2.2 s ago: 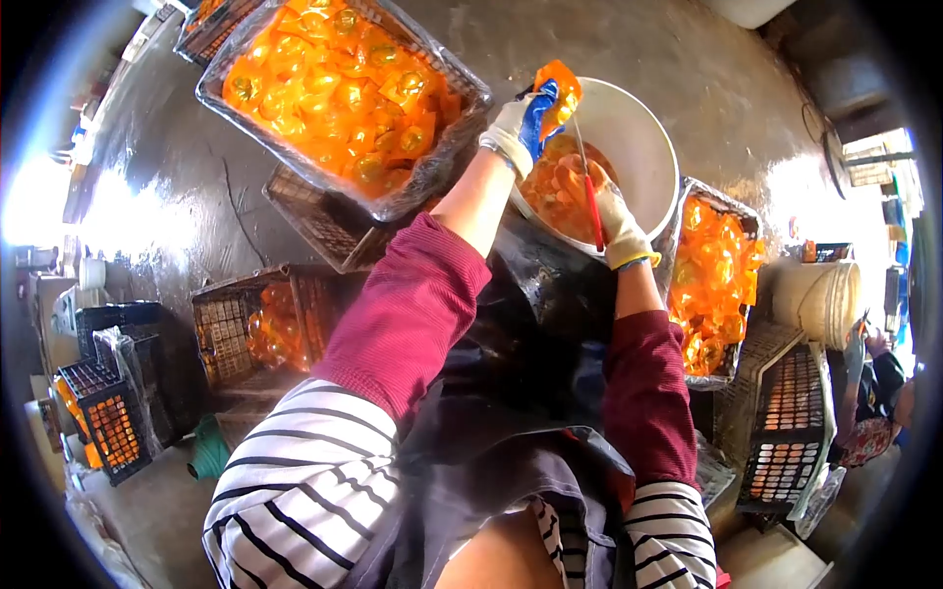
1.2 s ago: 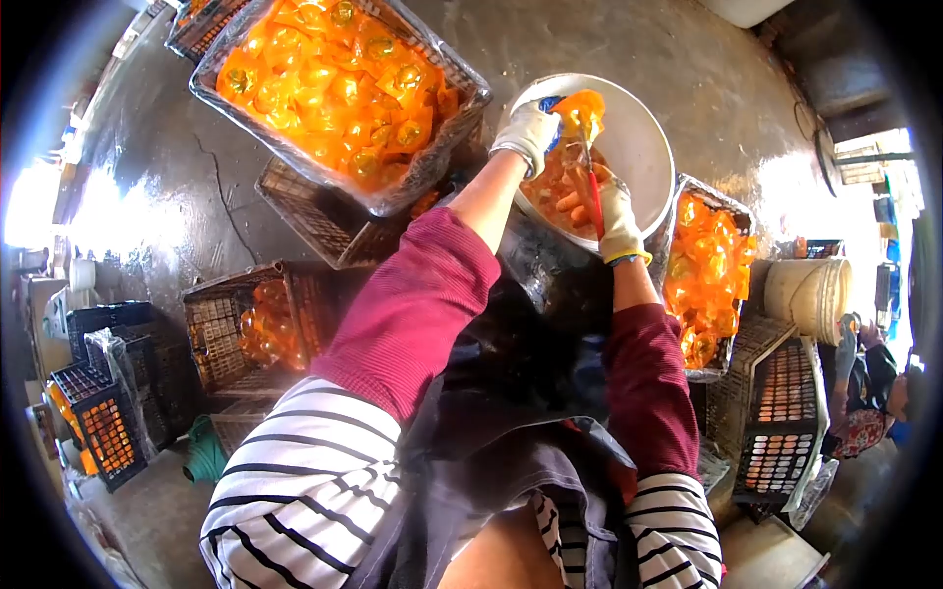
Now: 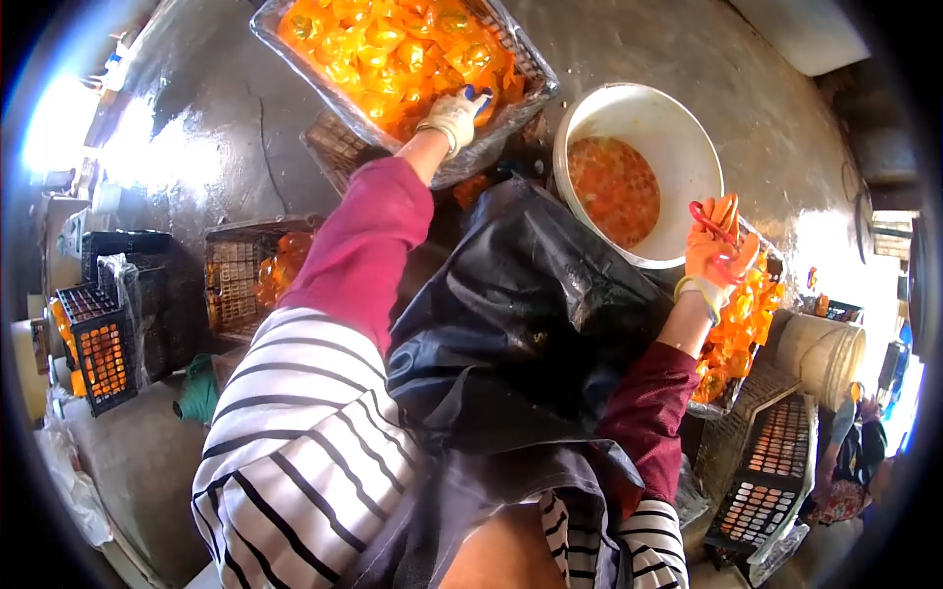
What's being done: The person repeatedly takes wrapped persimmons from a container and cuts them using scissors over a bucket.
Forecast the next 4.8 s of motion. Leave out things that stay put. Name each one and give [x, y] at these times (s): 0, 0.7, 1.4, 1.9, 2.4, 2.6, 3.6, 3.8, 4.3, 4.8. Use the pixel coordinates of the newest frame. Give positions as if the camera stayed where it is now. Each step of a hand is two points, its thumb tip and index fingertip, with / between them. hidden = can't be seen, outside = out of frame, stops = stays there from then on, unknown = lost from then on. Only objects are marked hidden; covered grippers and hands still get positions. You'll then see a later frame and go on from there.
red-handled scissors: [722, 240] [641, 193] [645, 189] [658, 185] [653, 207] [682, 203] [650, 202] [648, 188] stops
orange wrapped persimmon: [480, 100] [612, 82] [651, 126] [649, 134] [661, 138] [706, 158] hidden hidden hidden hidden
orange wrapped persimmon: hidden hidden hidden hidden hidden hidden [565, 58] [640, 109] [655, 118] [655, 142]
left hand: [476, 123]/[485, 93] [613, 74]/[612, 78] [647, 133]/[641, 141] [641, 123]/[637, 128] [658, 157]/[640, 116] [557, 95]/[525, 61] [558, 44]/[569, 49] [640, 90]/[642, 95] [638, 126]/[641, 114] [622, 149]/[626, 139]
right hand: [754, 239]/[728, 197] [622, 187]/[619, 173] [633, 182]/[632, 177] [644, 179]/[633, 179] [651, 184]/[630, 185] [691, 183]/[664, 174] [638, 185]/[630, 169] [628, 187]/[628, 173] [639, 180]/[638, 175] [638, 179]/[639, 173]

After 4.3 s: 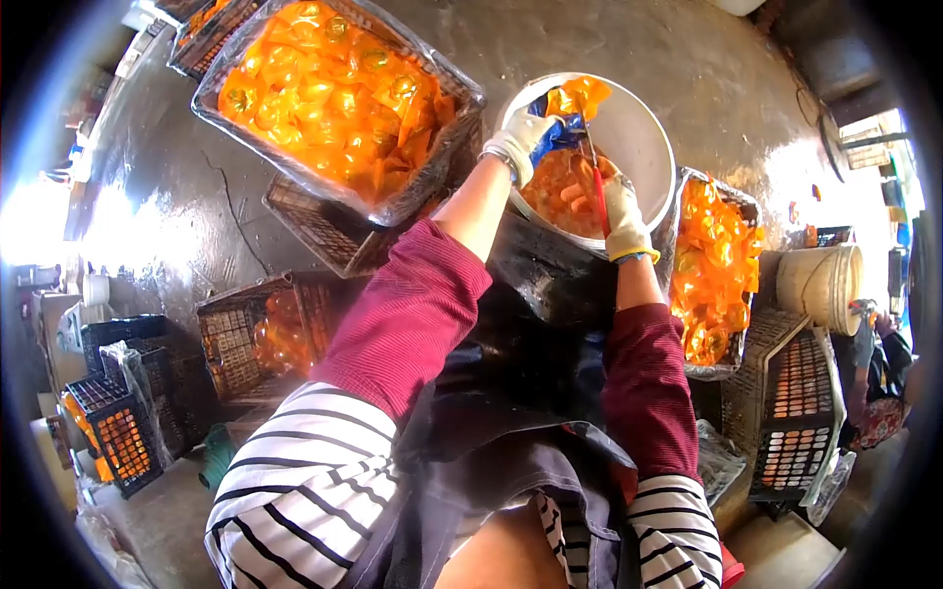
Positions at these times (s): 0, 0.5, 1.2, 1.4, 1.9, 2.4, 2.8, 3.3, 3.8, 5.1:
red-handled scissors: [595, 172] [592, 171] [603, 165] [610, 170] [603, 189] [669, 204] [621, 176] [584, 171] [586, 170] [592, 168]
orange wrapped persimmon: [578, 100] [586, 124] [588, 111] [594, 114] [587, 115] hidden hidden hidden hidden hidden
orange wrapped persimmon: hidden hidden hidden hidden hidden hidden [374, 128] [570, 118] [570, 112] [578, 117]
left hand: [562, 114]/[565, 101] [555, 139]/[559, 129] [563, 116]/[555, 107] [573, 110]/[560, 116] [608, 141]/[574, 124] [396, 179]/[373, 164] [364, 111]/[372, 106] [557, 90]/[564, 88] [568, 113]/[567, 108] [559, 98]/[561, 101]
right hand: [578, 165]/[578, 160] [578, 164]/[579, 158] [585, 162]/[583, 156] [593, 163]/[586, 161] [585, 159]/[565, 165] [705, 180]/[678, 175] [639, 150]/[615, 137] [569, 168]/[559, 166] [577, 164]/[571, 161] [579, 161]/[572, 162]

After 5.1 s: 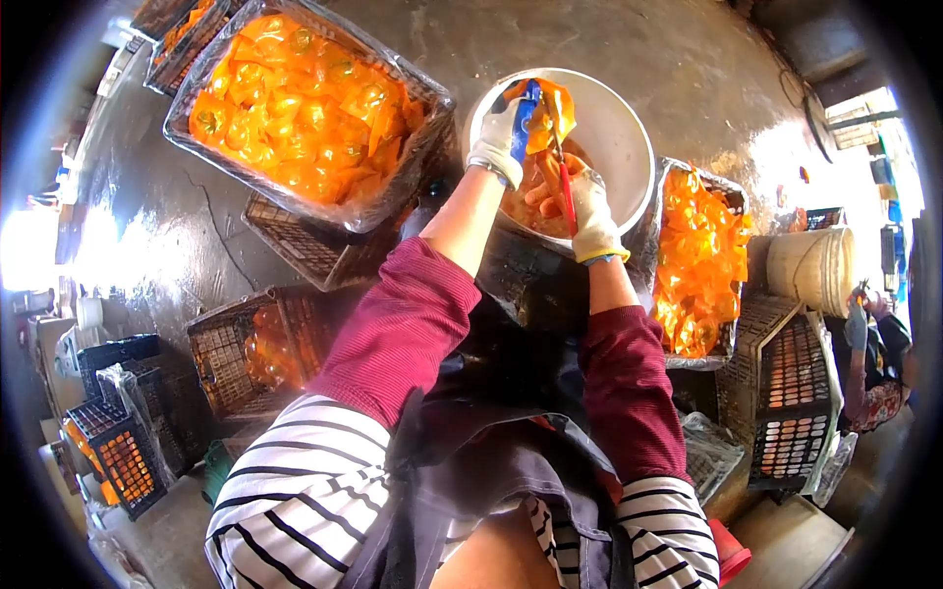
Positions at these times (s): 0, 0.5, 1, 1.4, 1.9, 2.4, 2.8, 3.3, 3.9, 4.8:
red-handled scissors: [563, 168] [555, 172] [624, 186] [653, 179] [602, 142] [585, 121] [577, 123] [580, 130] [592, 157] [563, 180]
plastic-lined crate of wrapped persimmons: [308, 109] [308, 109] [308, 109] [315, 106] [302, 115] [301, 121] stops
orange wrapped persimmon: [547, 115] [536, 108] [661, 124] hidden hidden hidden hidden hidden hidden hidden
orange wrapped persimmon: hidden hidden hidden hidden hidden hidden hidden hidden [291, 97] [533, 108]
left hand: [525, 97]/[529, 99] [521, 84]/[513, 96] [502, 105]/[508, 101] [210, 58]/[177, 49] [207, 64]/[197, 60] [209, 67]/[197, 63] [206, 70]/[192, 64] [200, 79]/[181, 75] [295, 100]/[301, 96] [515, 91]/[523, 92]
right hand: [548, 161]/[542, 163] [548, 172]/[552, 162] [645, 152]/[611, 143] [674, 172]/[647, 142] [611, 112]/[583, 109] [587, 100]/[565, 102] [575, 106]/[558, 109] [564, 119]/[559, 116] [580, 145]/[567, 141] [541, 179]/[538, 169]

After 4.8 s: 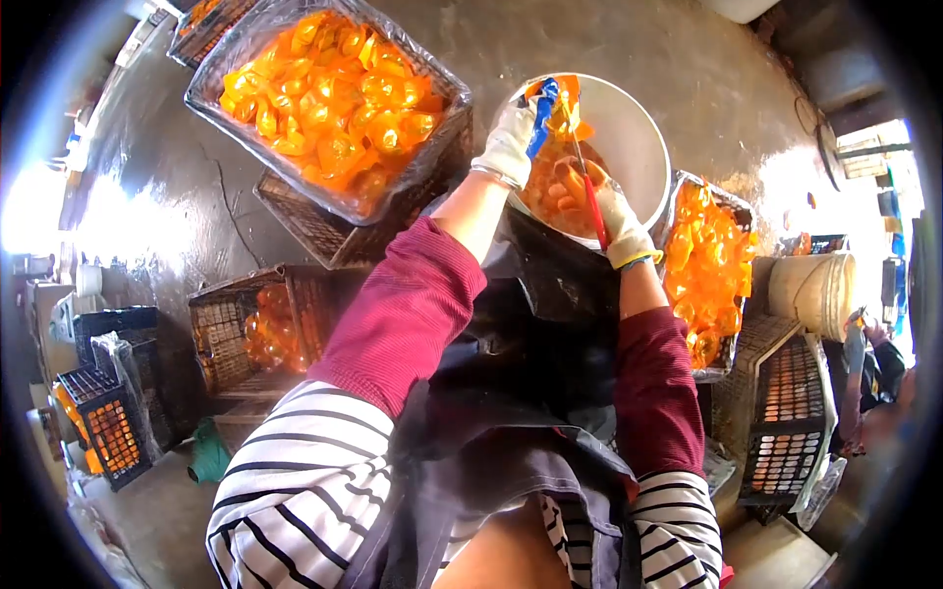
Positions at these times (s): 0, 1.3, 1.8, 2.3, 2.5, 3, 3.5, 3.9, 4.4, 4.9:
red-handled scissors: [586, 180] [595, 185] [599, 173] [615, 183] [607, 177] [665, 205] [639, 192] [606, 198] [608, 174] [587, 187]
orange wrapped persimmon: [563, 109] [586, 139] [600, 121] [611, 126] [599, 132] hidden hidden hidden hidden hidden
orange wrapped persimmon: hidden hidden hidden hidden hidden hidden hidden [474, 83] [558, 109] [554, 135]
left hand: [548, 90]/[554, 93] [555, 131]/[550, 131] [574, 110]/[580, 114] [597, 134]/[588, 127] [591, 145]/[571, 124] [362, 154]/[321, 121] [291, 121]/[311, 108] [479, 83]/[487, 69] [549, 82]/[553, 87] [545, 86]/[553, 96]
right hand: [566, 177]/[562, 168] [588, 181]/[592, 176] [582, 171]/[580, 167] [610, 175]/[604, 170] [616, 175]/[615, 166] [700, 192]/[667, 164] [659, 162]/[632, 154] [615, 164]/[594, 156] [593, 171]/[591, 160] [573, 186]/[574, 174]

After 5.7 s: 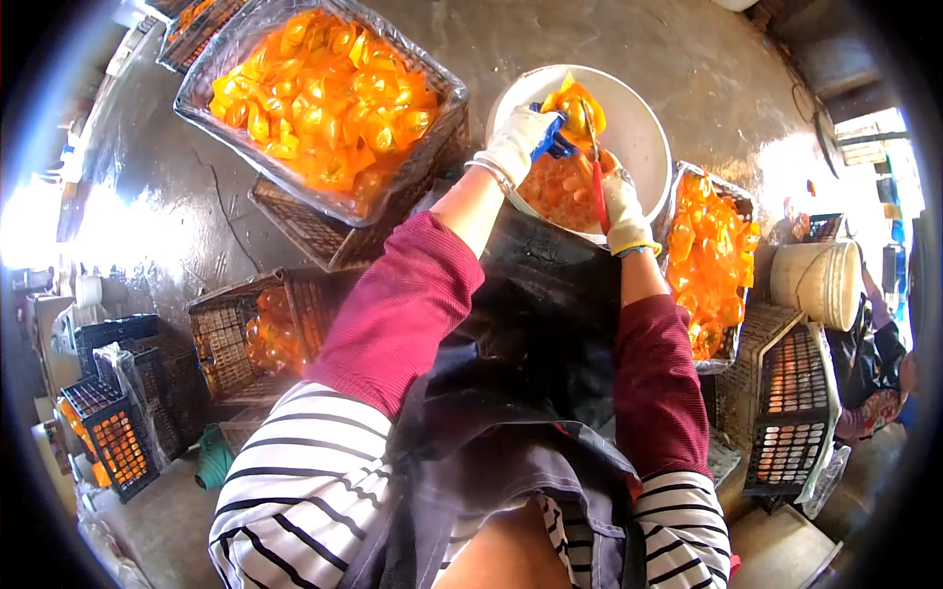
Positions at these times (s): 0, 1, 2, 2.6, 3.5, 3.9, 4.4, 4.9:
red-handled scissors: [595, 162] [592, 165] [675, 206] [609, 181] [585, 170] [584, 169] [594, 167] [640, 199]
orange wrapped persimmon: hidden hidden hidden [408, 82] [578, 108] [578, 120] [581, 118] [685, 124]
left hand: [557, 114]/[557, 119] [570, 98]/[573, 96] [431, 145]/[420, 95] [413, 85]/[407, 81] [551, 123]/[551, 117] [548, 122]/[541, 122] [562, 109]/[562, 104] [429, 139]/[413, 99]
right hand: [579, 166]/[581, 154] [577, 158]/[567, 159] [708, 189]/[679, 161] [611, 158]/[595, 144] [574, 164]/[574, 156] [573, 166]/[571, 162] [588, 164]/[577, 162] [656, 161]/[642, 152]

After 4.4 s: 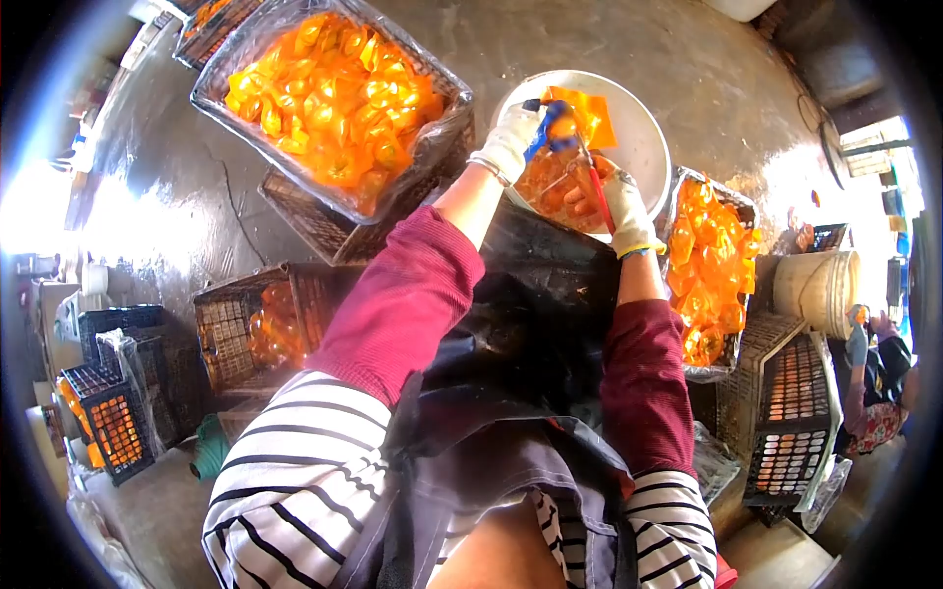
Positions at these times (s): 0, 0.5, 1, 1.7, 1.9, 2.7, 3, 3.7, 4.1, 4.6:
red-handled scissors: [591, 166] [636, 198] [663, 195] [600, 187] [576, 168] [588, 166] [585, 166] [583, 170] [591, 170] [630, 181]
orange wrapped persimmon: [579, 119] [681, 125] hidden hidden hidden hidden hidden hidden hidden hidden
orange wrapped persimmon: hidden hidden [381, 137] [490, 68] [552, 91] [556, 102] [557, 116] [557, 127] [569, 124] [625, 111]
left hand: [561, 111]/[562, 107] [433, 138]/[419, 100] [386, 135]/[383, 124] [491, 64]/[493, 56] [544, 71]/[557, 63] [543, 112]/[553, 118] [543, 119]/[550, 128] [542, 107]/[545, 106] [555, 104]/[563, 105] [517, 92]/[501, 78]
right hand: [585, 163]/[575, 162] [651, 160]/[638, 151] [689, 173]/[676, 176] [586, 161]/[573, 155] [559, 166]/[552, 158] [577, 165]/[580, 155] [574, 169]/[579, 166] [575, 162]/[569, 163] [581, 160]/[572, 162] [634, 158]/[622, 154]

